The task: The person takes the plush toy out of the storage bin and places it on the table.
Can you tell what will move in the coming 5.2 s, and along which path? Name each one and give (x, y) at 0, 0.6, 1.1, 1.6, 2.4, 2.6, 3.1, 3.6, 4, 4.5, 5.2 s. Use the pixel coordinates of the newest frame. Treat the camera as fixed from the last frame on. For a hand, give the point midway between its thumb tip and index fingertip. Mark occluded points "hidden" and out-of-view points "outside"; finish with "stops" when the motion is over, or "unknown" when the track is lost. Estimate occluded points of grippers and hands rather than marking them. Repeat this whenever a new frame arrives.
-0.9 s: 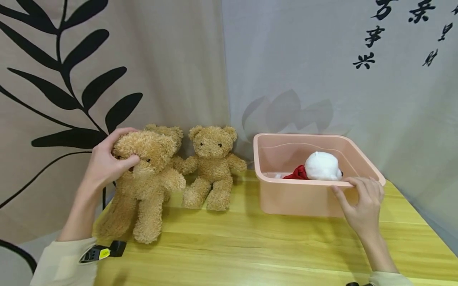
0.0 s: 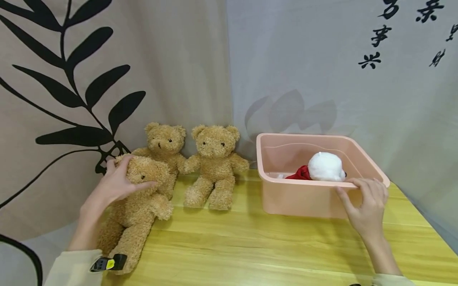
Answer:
brown teddy bear: (136, 207) (125, 216) (124, 216) stops
left hand: (138, 167) (125, 176) (127, 173) (128, 162) (167, 156) (179, 155) (212, 157) (248, 158) (278, 155) (299, 153) (328, 161)

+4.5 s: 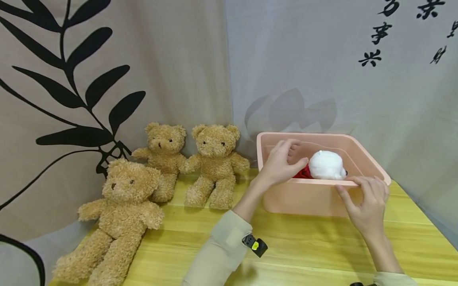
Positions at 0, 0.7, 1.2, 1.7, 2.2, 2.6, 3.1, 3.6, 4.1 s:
white plush dog in red shirt: (320, 168) (322, 168) (315, 166) (312, 166) (312, 163) (313, 151) (312, 143) (297, 132) (275, 125)
left hand: (300, 152) (328, 160) (316, 157) (313, 155) (310, 151) (311, 143) (304, 137) (283, 124) (258, 118)

